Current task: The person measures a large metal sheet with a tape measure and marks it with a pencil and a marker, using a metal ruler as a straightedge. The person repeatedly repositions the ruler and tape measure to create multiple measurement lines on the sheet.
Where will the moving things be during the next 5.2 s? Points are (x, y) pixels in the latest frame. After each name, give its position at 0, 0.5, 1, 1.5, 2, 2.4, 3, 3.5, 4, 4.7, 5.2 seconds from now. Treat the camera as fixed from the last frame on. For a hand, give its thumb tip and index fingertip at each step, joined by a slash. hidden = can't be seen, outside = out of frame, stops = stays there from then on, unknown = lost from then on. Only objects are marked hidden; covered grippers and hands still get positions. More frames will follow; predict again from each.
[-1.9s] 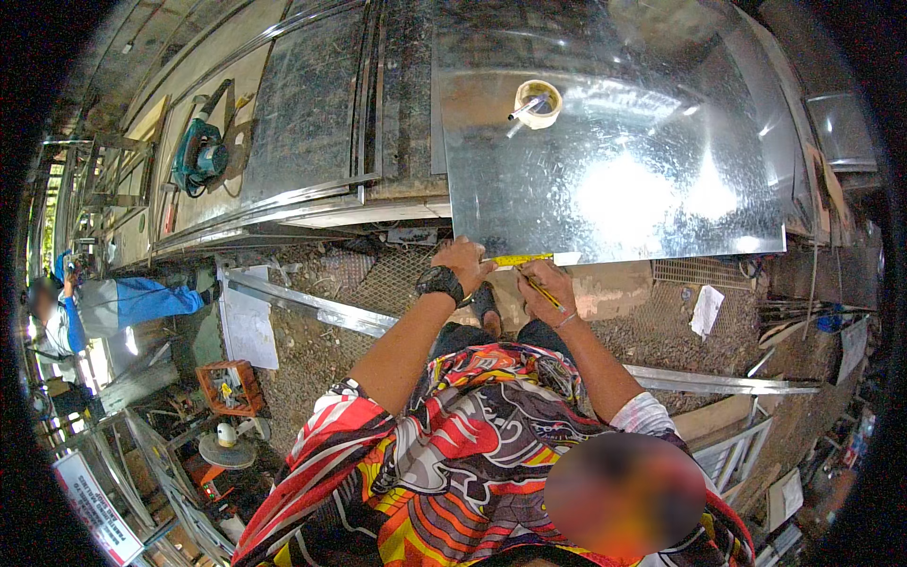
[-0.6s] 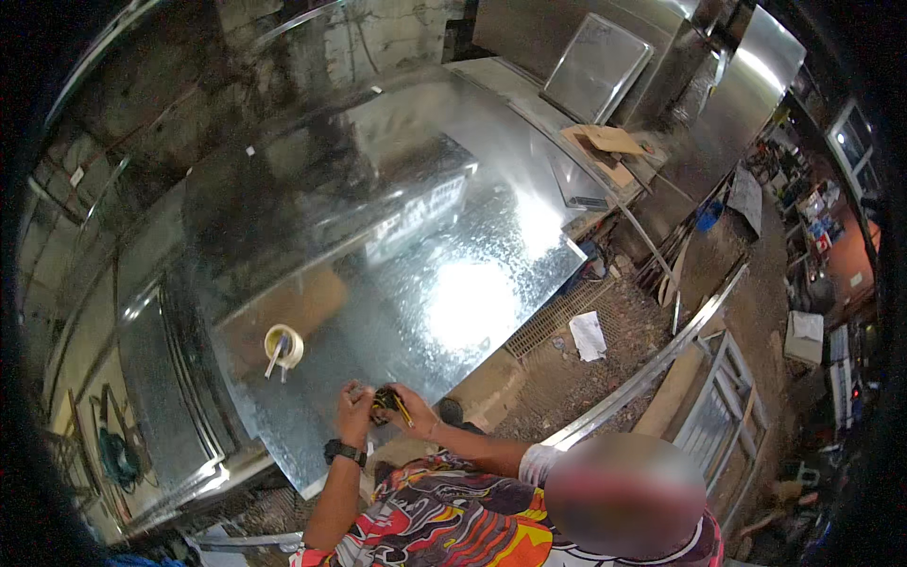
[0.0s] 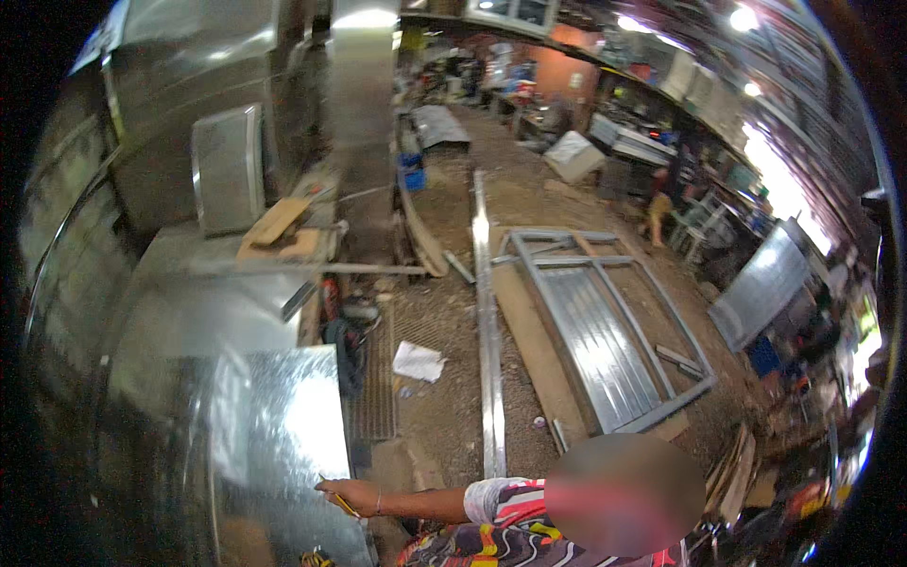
yellow and black pencil: (344, 505) (349, 393) (339, 316) (318, 370) (293, 455) outside (261, 555) (274, 525) outside outside outside
metal square ruler with black handle: (288, 308) (288, 308) (296, 290) (278, 371) (268, 492) hidden outside outside outside outside outside
masking tape roll with marker: outside outside outside outside outside outside outside (241, 542) (243, 551) stops
left hand: (329, 520)/(290, 520) (313, 473)/(270, 479) (356, 564)/outside (422, 564)/outside outside outside outside outside outside outside outside
right hand: (328, 500)/(318, 488) (339, 382)/(331, 364) (343, 325)/(324, 300) (336, 293)/(325, 285) (289, 467)/(267, 458) outside (250, 559)/(243, 560) (258, 534)/(248, 535) outside outside outside

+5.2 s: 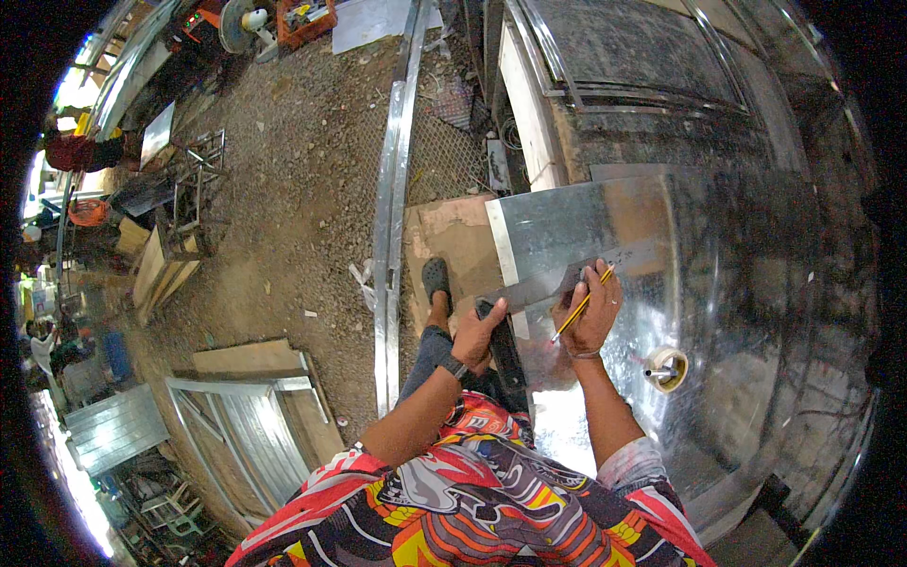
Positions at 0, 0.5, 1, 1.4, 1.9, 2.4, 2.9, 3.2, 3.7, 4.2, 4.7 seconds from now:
yellow and black pencil: (582, 305) (579, 299) (580, 286) (581, 285) (563, 288) (556, 285) (553, 281) (573, 291) stops
metal square ruler with black handle: (543, 288) (541, 272) (546, 265) (551, 264) (538, 263) (539, 260) (522, 263) (542, 268) stops
left hand: (506, 299)/(506, 305) (485, 271)/(498, 283) (506, 267)/(507, 273) (508, 275)/(500, 280) (492, 273)/(488, 275) (493, 270)/(488, 270) (483, 277)/(472, 278) (505, 274)/(501, 281) stops
right hand: (579, 285)/(589, 269) (574, 282)/(588, 265) (571, 275)/(587, 254) (567, 276)/(583, 254) (555, 278)/(572, 256) (549, 276)/(565, 255) (541, 277)/(556, 255) (565, 279)/(582, 259) stops

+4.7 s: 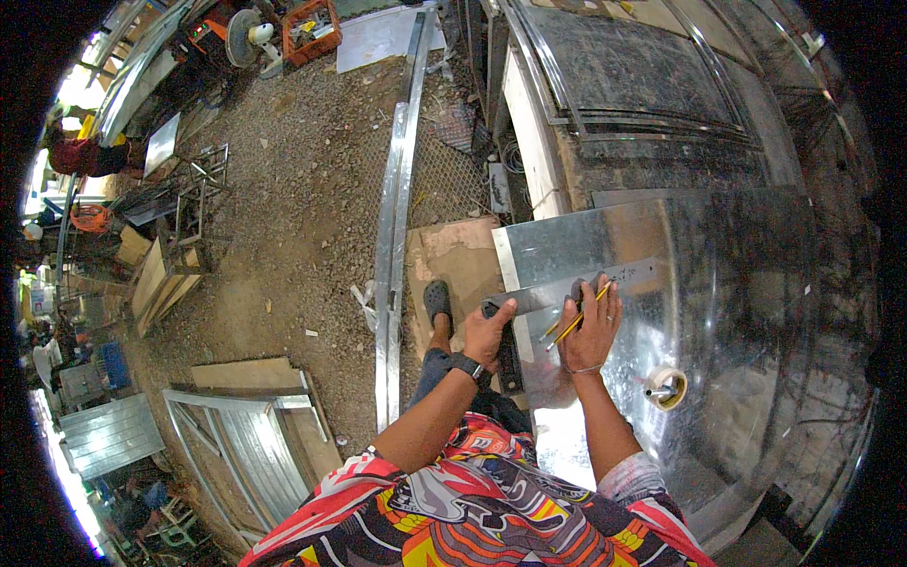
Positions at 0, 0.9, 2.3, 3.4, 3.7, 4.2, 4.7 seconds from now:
yellow and black pencil: (578, 318) (584, 322) (582, 321) (565, 267) (559, 268) (559, 265) (583, 270)
right hand: (570, 304)/(586, 283) (574, 308)/(590, 287) (574, 307)/(590, 286) (536, 269)/(539, 272) (531, 273)/(535, 275) (530, 275)/(537, 278) (559, 266)/(562, 269)

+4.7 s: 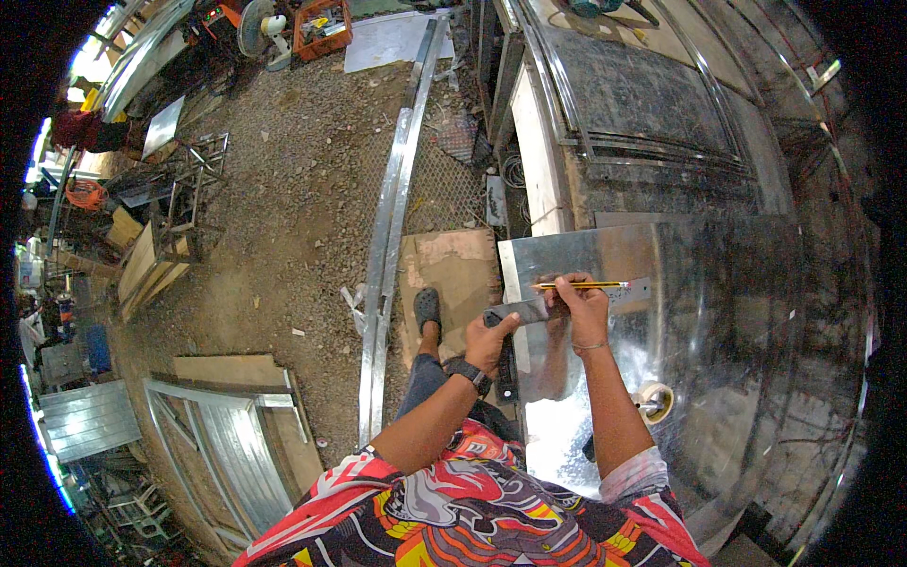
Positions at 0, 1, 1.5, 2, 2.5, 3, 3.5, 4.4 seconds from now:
yellow and black pencil: (581, 285) (580, 284) (557, 278) (558, 281) (566, 280) (582, 284) stops
left hand: (519, 315)/(513, 310) (515, 303)/(512, 309) (516, 303)/(513, 309) (516, 302)/(513, 307) (515, 302)/(511, 310) (513, 300)/(511, 307) stops
right hand: (558, 280)/(561, 283) (559, 277)/(560, 280) (528, 282)/(531, 285) (531, 286)/(536, 288) (539, 283)/(542, 286) (562, 277)/(562, 282) (556, 277)/(559, 281) (554, 275)/(557, 278)

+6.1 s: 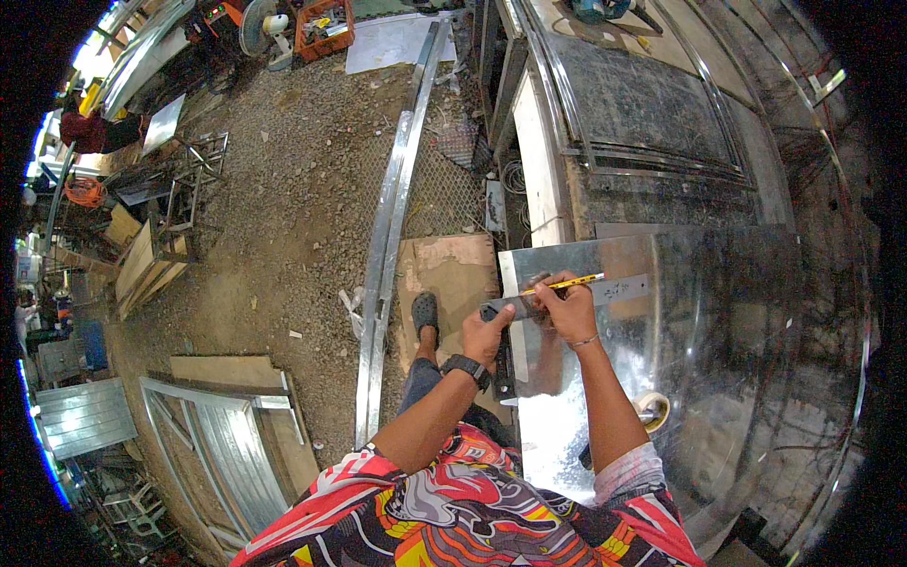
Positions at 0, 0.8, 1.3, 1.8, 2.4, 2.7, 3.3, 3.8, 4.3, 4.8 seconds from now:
yellow and black pencil: (564, 283) (576, 276) (576, 275) (576, 274) (575, 274) (576, 275) (574, 275) (573, 274) (554, 261) (556, 257)
metal square ruler with black handle: (531, 305) (528, 272) (526, 275) stops
left hand: (512, 305)/(509, 311) (508, 272)/(503, 277) (509, 277)/(504, 281) stops
right hand: (538, 285)/(541, 288) (553, 270)/(557, 274) (552, 269)/(558, 272) (553, 267)/(557, 271) (552, 267)/(556, 272) (552, 269)/(557, 273) (553, 268)/(557, 272) (551, 267)/(554, 270) (526, 263)/(529, 264) (529, 260)/(533, 262)

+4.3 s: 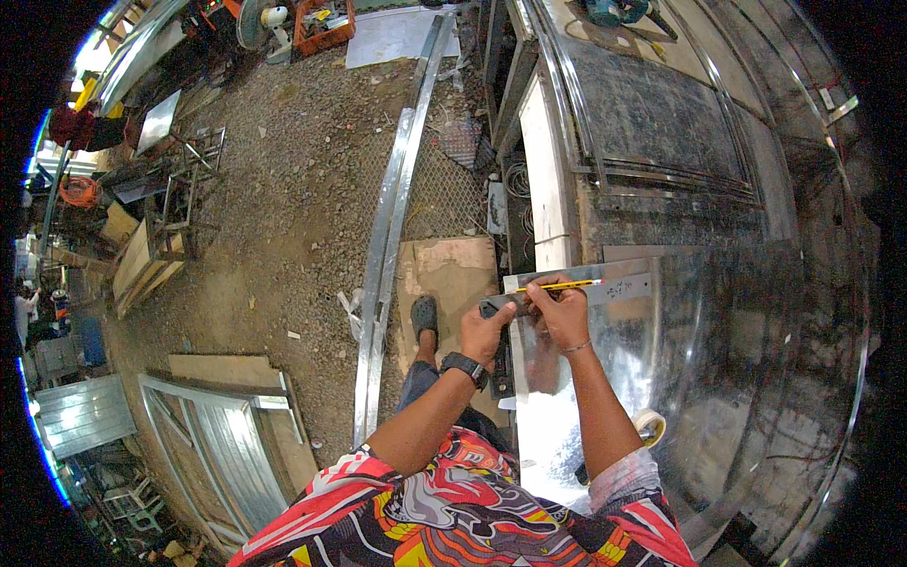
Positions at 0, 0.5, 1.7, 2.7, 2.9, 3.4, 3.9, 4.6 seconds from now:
yellow and black pencil: (560, 286) (563, 283) (581, 288) (581, 290) (581, 289) (582, 288) (571, 285) (564, 282)
right hand: (531, 287)/(535, 288) (534, 285)/(538, 287) (558, 283)/(561, 287) (557, 284)/(561, 287) (557, 283)/(560, 287) (556, 282)/(559, 286) (544, 284)/(548, 287) (536, 279)/(540, 281)

